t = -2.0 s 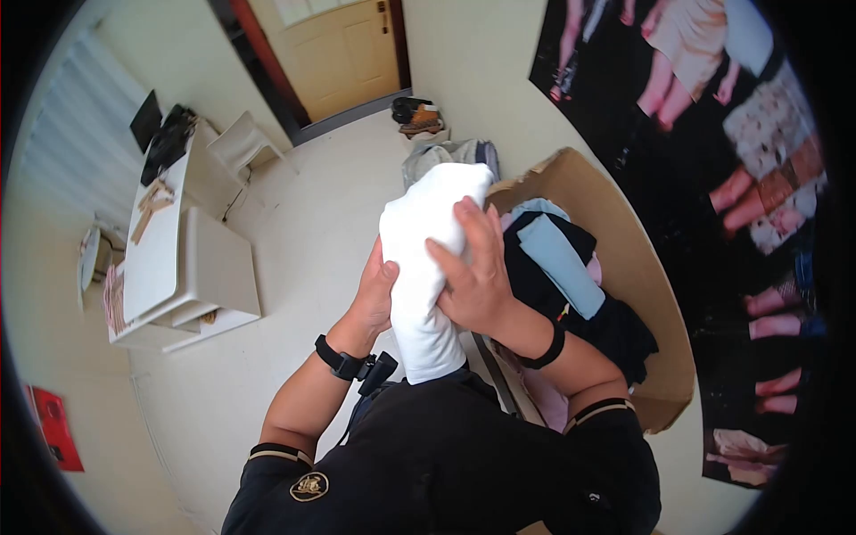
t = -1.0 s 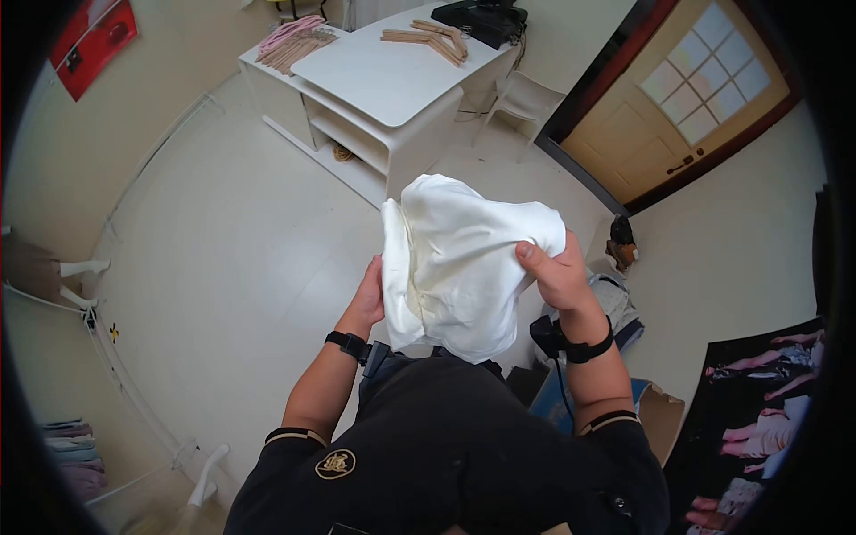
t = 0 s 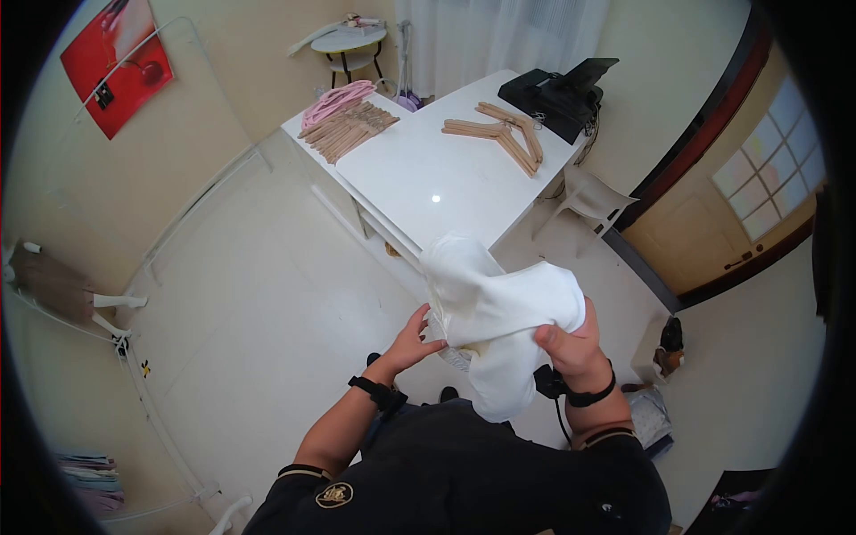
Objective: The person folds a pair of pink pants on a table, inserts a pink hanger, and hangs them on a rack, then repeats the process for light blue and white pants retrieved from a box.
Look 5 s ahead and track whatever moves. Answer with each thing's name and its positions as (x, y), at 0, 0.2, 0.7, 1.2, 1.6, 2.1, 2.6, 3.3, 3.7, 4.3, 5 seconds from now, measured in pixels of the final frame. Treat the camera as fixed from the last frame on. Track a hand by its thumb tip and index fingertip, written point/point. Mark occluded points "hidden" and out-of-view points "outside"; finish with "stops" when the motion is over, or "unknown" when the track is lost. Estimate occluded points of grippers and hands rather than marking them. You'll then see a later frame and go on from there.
white pants: (502, 318) (493, 295) (525, 278) (583, 285) (583, 302) (486, 221) (428, 232) (424, 232) (417, 236) (417, 222) (425, 239)
left hand: (443, 340)/(426, 306) (407, 304)/(413, 279) (382, 226)/(422, 244) (500, 210)/(512, 222) (528, 209)/(535, 213) (434, 109)/(442, 108) (363, 153)/(355, 149) (349, 154)/(343, 154) (338, 153)/(331, 167) (344, 126)/(348, 129) (322, 149)/(329, 154)
right hand: (542, 332)/(525, 279) (503, 222)/(500, 192) (560, 168)/(555, 159) (643, 177)/(645, 170) (669, 241)/(669, 243) (567, 212)/(576, 221) (408, 211)/(423, 198) (458, 233)/(480, 228) (475, 262)/(459, 274) (520, 257)/(532, 262) (502, 277)/(507, 277)

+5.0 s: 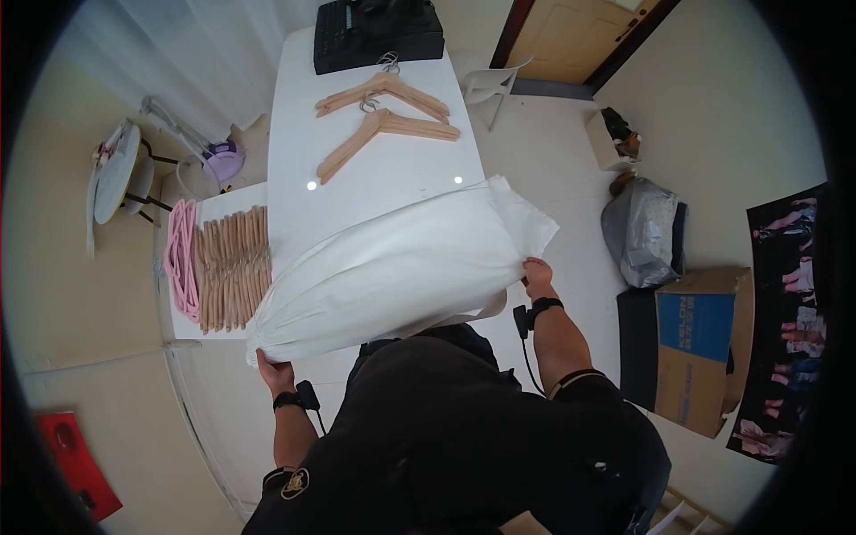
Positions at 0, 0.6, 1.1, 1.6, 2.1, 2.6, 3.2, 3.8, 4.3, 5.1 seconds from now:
white pants: (399, 272) (383, 264) (386, 270) (393, 276) (366, 274) stops
left hand: (259, 347)/(265, 337) (256, 318)/(260, 309) (270, 328)/(275, 320) (298, 326)/(274, 314) (334, 318)/(292, 303) (311, 324)/(277, 308) (239, 355)/(235, 351) (264, 424)/(268, 424) (189, 345)/(189, 345) (163, 303)/(163, 300)
right hand: (524, 262)/(526, 256) (535, 215)/(536, 208) (528, 275)/(530, 269) (503, 265)/(516, 252) (452, 264)/(454, 237) (454, 254)/(454, 226) (331, 294)/(325, 273) (218, 284)/(213, 271) (177, 259)/(179, 247) (186, 274)/(197, 264)

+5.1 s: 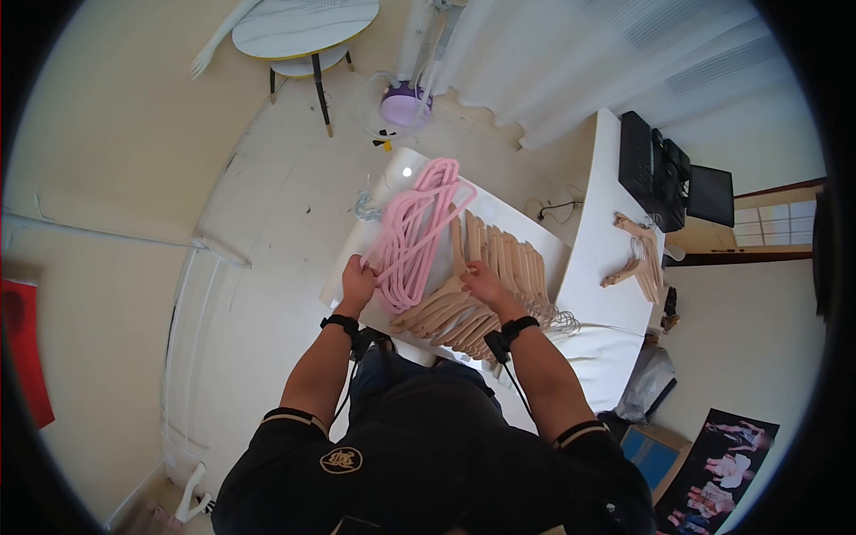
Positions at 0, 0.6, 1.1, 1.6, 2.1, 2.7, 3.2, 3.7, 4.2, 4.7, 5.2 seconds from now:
white pants: (595, 358) (595, 358) (595, 358) (595, 358) (595, 358) (595, 358) (595, 358) (595, 358) (595, 358) (625, 377) (596, 369)
pink hanger: (417, 234) (454, 284) (535, 397) (571, 446) (601, 418) (617, 368) (612, 361) (601, 359) (605, 361) stops
left hand: (367, 269)/(368, 264) (361, 299)/(367, 296) (493, 406)/(487, 409) (573, 461)/(564, 456) (620, 424)/(620, 418) (646, 381)/(646, 380) (634, 374)/(629, 363) (617, 364)/(616, 355) (624, 364)/(620, 356) (628, 366)/(624, 359) (628, 371)/(625, 360)
right hand: (461, 276)/(466, 265) (542, 296)/(536, 300) (600, 404)/(590, 418) (617, 455)/(608, 463) (646, 412)/(639, 418) (643, 355)/(643, 346) (627, 366)/(620, 354) (616, 387)/(614, 387) (611, 392)/(600, 391) (643, 382)/(639, 376) (611, 388)/(607, 377)

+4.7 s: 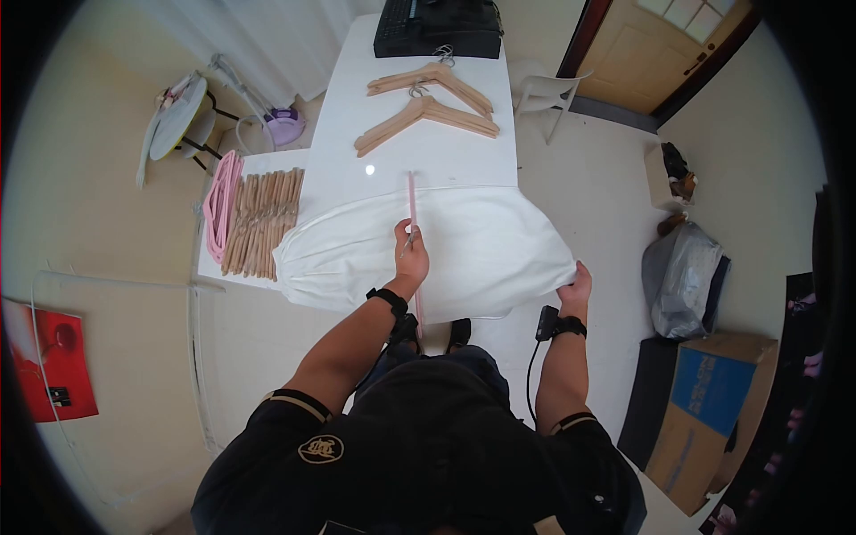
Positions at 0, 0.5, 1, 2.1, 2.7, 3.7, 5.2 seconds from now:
white pants: (439, 249) (372, 250) (363, 248) (349, 264) (324, 275) (329, 272) (301, 396)
pink hanger: (415, 238) (409, 237) (413, 235) (445, 243) (445, 238) (443, 243) (248, 428)
left hand: (416, 228)/(411, 222) (414, 234)/(404, 221) (424, 247)/(411, 219) (276, 290)/(281, 291) (285, 332)/(288, 330) (276, 273)/(279, 271) (263, 504)/(265, 488)
right hand: (575, 260)/(567, 253) (418, 273)/(416, 259) (401, 283)/(398, 265) (445, 251)/(449, 257) (450, 251)/(451, 258) (447, 257)/(448, 264) (267, 369)/(256, 361)

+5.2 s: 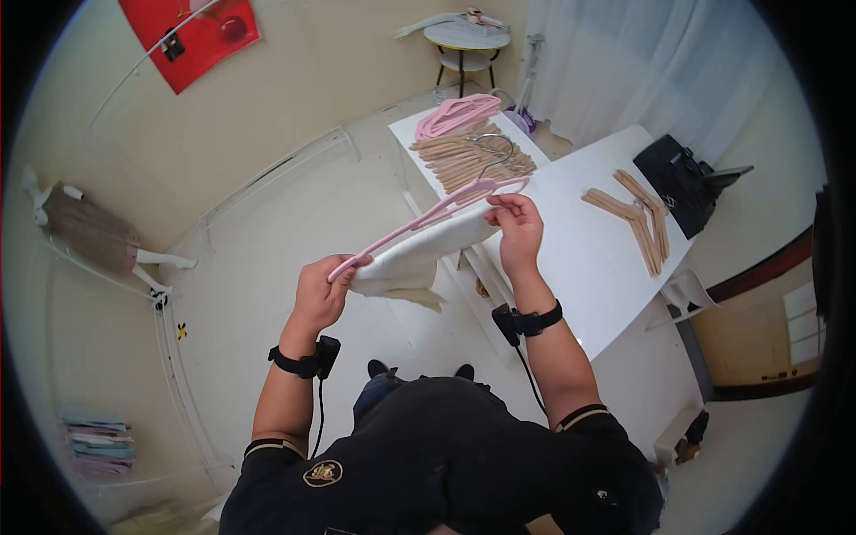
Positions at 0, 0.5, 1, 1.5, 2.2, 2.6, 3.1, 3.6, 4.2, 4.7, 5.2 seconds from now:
white pants: (417, 261) (261, 336) (186, 342) (160, 376) (107, 399) (89, 394) (86, 393) (78, 388) (83, 404) (75, 405) (84, 405)
pink hanger: (441, 214) (219, 278) (152, 332) (112, 360) (85, 387) (68, 383) (69, 385) (61, 381) (51, 396) stops
left hand: (354, 265)/(364, 261) (168, 354)/(189, 352) (142, 391)/(150, 395) (110, 405)/(116, 410) (98, 386)/(95, 390) (80, 398)/(78, 392) (75, 389)/(81, 390) (60, 375)/(66, 379) (51, 385)/(51, 386) (65, 393)/(63, 394) (79, 397)/(77, 405)
right hand: (498, 209)/(496, 198) (293, 234)/(295, 226) (173, 277)/(175, 279) (120, 318)/(124, 322) (97, 384)/(91, 385) (83, 397)/(78, 393) (71, 386)/(72, 387) (56, 383)/(57, 383) (48, 402)/(48, 406) (45, 396)/(46, 401) (77, 390)/(80, 396)

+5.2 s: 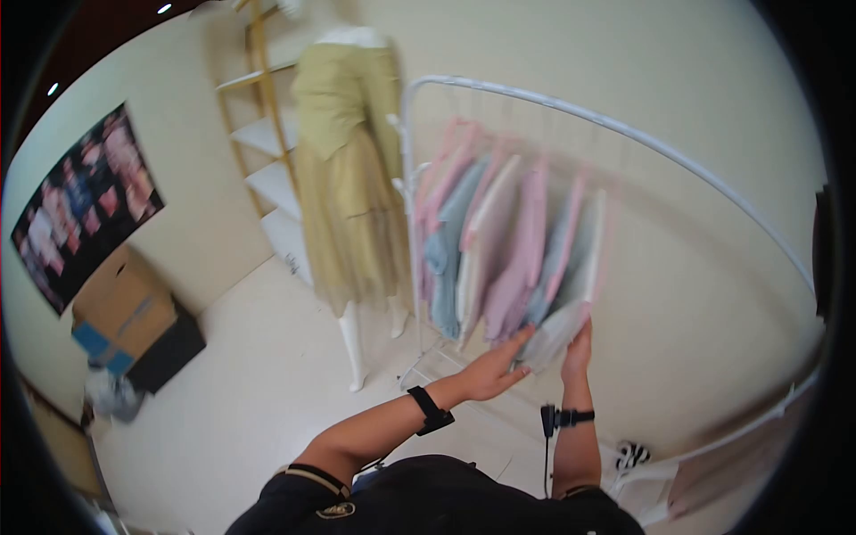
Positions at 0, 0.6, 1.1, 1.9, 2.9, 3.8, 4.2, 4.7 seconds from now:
white pants: (568, 294) (572, 321) hidden hidden hidden hidden hidden hidden
left hand: (524, 370)/(526, 330) (302, 437)/(312, 447) (260, 493)/(271, 504) (206, 448)/(217, 458) (148, 409)/(154, 415) (113, 394)/(117, 397) (110, 387)/(114, 391) (109, 376)/(113, 380)
right hand: (587, 323)/(581, 310) (442, 410)/(446, 418) (345, 389)/(349, 391) (249, 341)/(252, 343) (186, 322)/(191, 325) (92, 301)/(93, 304) (103, 296)/(105, 296) (119, 313)/(119, 315)

